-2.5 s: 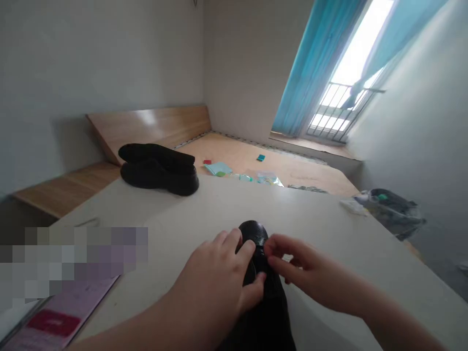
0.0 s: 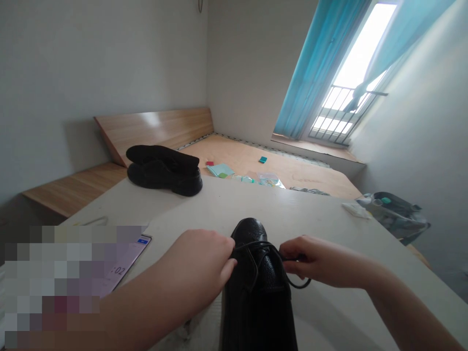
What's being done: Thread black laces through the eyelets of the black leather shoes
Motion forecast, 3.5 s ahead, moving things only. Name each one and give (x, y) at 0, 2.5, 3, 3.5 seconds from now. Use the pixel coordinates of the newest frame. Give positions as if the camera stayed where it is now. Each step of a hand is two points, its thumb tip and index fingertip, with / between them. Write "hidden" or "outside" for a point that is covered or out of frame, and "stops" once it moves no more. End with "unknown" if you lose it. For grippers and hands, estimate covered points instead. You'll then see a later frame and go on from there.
black leather shoe: (257, 288) (256, 272) (256, 260) (255, 260)
black shoelace: (282, 261) (300, 261) stops
left hand: (233, 259)/(227, 269) (252, 258)/(256, 263) (252, 259)/(254, 265) (251, 260)/(253, 268)
right hand: (280, 266)/(296, 277) (247, 312)/(258, 319) unknown

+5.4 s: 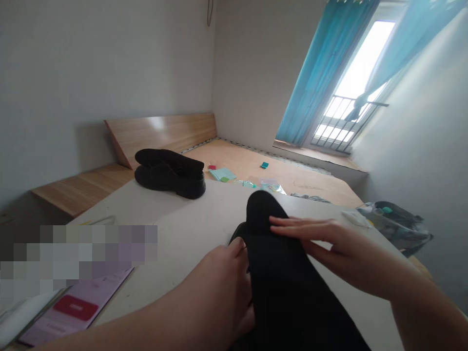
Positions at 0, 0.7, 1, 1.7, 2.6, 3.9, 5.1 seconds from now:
black leather shoe: hidden (244, 314) (245, 314) (246, 323) (243, 327) hidden (246, 330)
black shoelace: (298, 263) (298, 263) (298, 263) (298, 263) (300, 271) (285, 254) (260, 317)
black insole: (289, 278) (275, 289) (281, 293) (278, 293) (274, 283) hidden (275, 286)
right hand: (297, 238)/(270, 231) (285, 262)/(249, 254) (298, 276)/(258, 253) (310, 310)/(267, 253) (280, 249)/(282, 247) (291, 228)/(279, 232) (298, 269)/(276, 278)

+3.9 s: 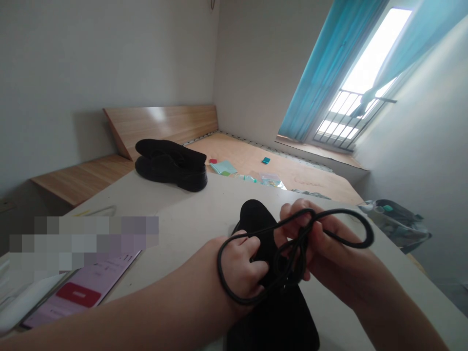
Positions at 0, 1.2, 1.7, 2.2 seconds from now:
black leather shoe: hidden (251, 322) (261, 319) (258, 269)
black shoelace: (296, 249) (265, 309) (265, 309) hidden
black insole: hidden (280, 280) (284, 277) (276, 245)
right hand: (305, 222)/(290, 225) (308, 264)/(284, 273) unknown

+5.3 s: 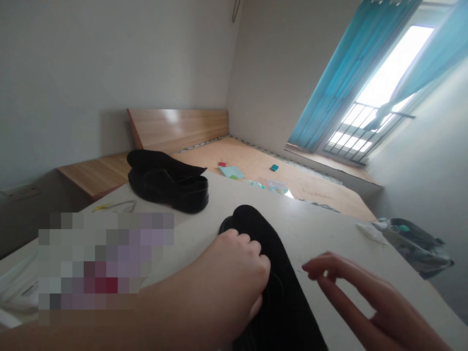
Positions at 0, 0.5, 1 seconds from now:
black leather shoe: (260, 312) (262, 342) (248, 311)
black shoelace: hidden (316, 280) (292, 257)
black insole: (279, 278) (293, 331) (280, 286)
left hand: (261, 290)/(257, 278) (294, 235)/(319, 247) (257, 253)/(245, 266)

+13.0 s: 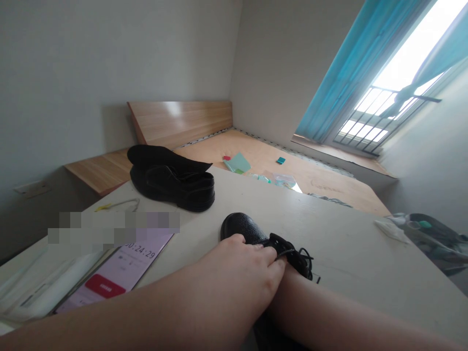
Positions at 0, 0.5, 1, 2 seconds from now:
black leather shoe: (260, 258) (261, 257) (273, 271) (291, 300)
black shoelace: (298, 258) (298, 258) (298, 258) (297, 242)
left hand: (262, 306)/(285, 267) (254, 321)/(282, 260) (288, 320)/(282, 292) (289, 237)/(280, 257)

